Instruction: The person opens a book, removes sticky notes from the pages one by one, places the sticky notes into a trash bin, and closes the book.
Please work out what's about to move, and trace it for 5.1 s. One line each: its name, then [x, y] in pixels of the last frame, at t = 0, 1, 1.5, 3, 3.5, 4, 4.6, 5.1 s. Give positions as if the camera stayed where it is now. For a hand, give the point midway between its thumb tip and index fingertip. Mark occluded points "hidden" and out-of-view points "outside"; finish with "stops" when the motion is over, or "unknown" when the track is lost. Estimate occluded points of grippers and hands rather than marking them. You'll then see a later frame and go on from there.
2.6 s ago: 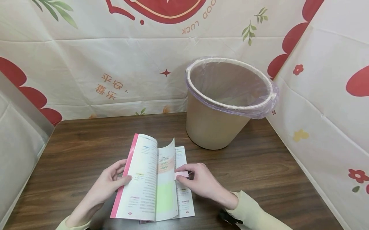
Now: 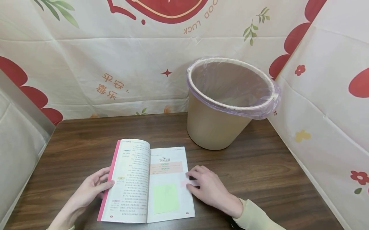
green square sticky note: [166, 199] [166, 199] [161, 200] [164, 192] [168, 190] [171, 188] [173, 186] [175, 184]
right hand: [193, 181] [168, 205] [168, 205] [177, 192] [180, 188] [182, 186] [185, 183] [187, 182]

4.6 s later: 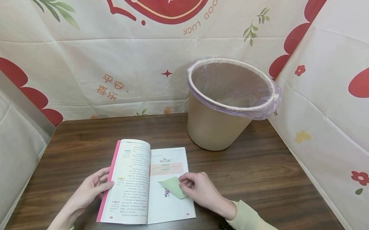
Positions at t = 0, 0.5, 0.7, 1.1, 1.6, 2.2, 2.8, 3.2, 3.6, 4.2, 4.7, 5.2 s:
green square sticky note: [174, 187] [175, 185] [177, 183] [181, 177] [190, 166] [200, 150] [210, 128] [229, 97] [235, 81] [233, 71] [227, 78] [226, 89]
right hand: [185, 184] [187, 182] [188, 181] [195, 174] [205, 163] [218, 148] [231, 128] [252, 96] [256, 76] [250, 65] [241, 71] [236, 81]

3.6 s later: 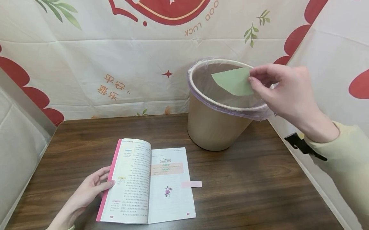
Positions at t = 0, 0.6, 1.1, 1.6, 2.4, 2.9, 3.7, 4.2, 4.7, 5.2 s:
green square sticky note: [235, 81] [234, 72] [227, 79] [227, 90] hidden hidden hidden hidden hidden hidden
right hand: [257, 77] [251, 66] [241, 72] [236, 82] [232, 87] [232, 84] [213, 139] [200, 162] [197, 170] [195, 179]

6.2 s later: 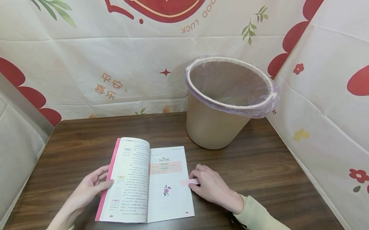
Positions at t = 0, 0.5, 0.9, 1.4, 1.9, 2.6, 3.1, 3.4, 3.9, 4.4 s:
pink sticky note strip: [190, 182] [187, 183] [187, 183] [186, 184] [190, 179] [198, 154] [206, 129] [217, 104] [225, 77] [223, 76]
right hand: [197, 182] [197, 183] [196, 184] [197, 185] [201, 181] [210, 157] [221, 132] [232, 108] [239, 81] [234, 78]

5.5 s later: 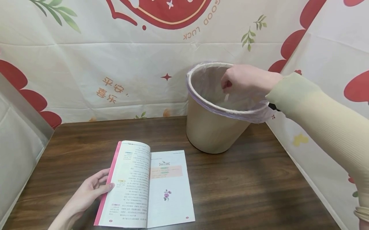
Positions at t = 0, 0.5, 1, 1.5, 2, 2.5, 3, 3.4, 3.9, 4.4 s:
left hand: [121, 178] [120, 177] [120, 178] [119, 177] [119, 177] [119, 177] [117, 179] [114, 180] [112, 182] [109, 185]
right hand: [234, 91] [230, 77] [227, 87] [220, 120] [198, 153] [192, 165] [191, 168] [191, 174] [192, 178] [191, 178]

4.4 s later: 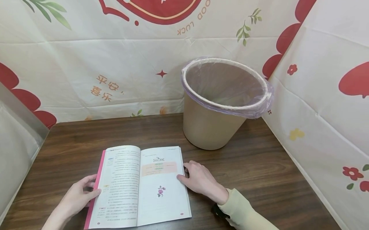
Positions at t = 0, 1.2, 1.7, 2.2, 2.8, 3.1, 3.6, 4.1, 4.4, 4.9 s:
pink and white paperback book: [139, 187] [150, 178] [144, 177] [132, 177] [131, 180] [131, 181] [128, 176] [135, 176] [146, 177] [159, 178]
left hand: [106, 183] [119, 171] [117, 171] [117, 170] [123, 168] [123, 167] [117, 165] [121, 167] [131, 169] [145, 173]
right hand: [187, 175] [190, 156] [170, 152] [146, 153] [136, 156] [133, 157] [139, 155] [165, 164] [174, 169] [184, 169]

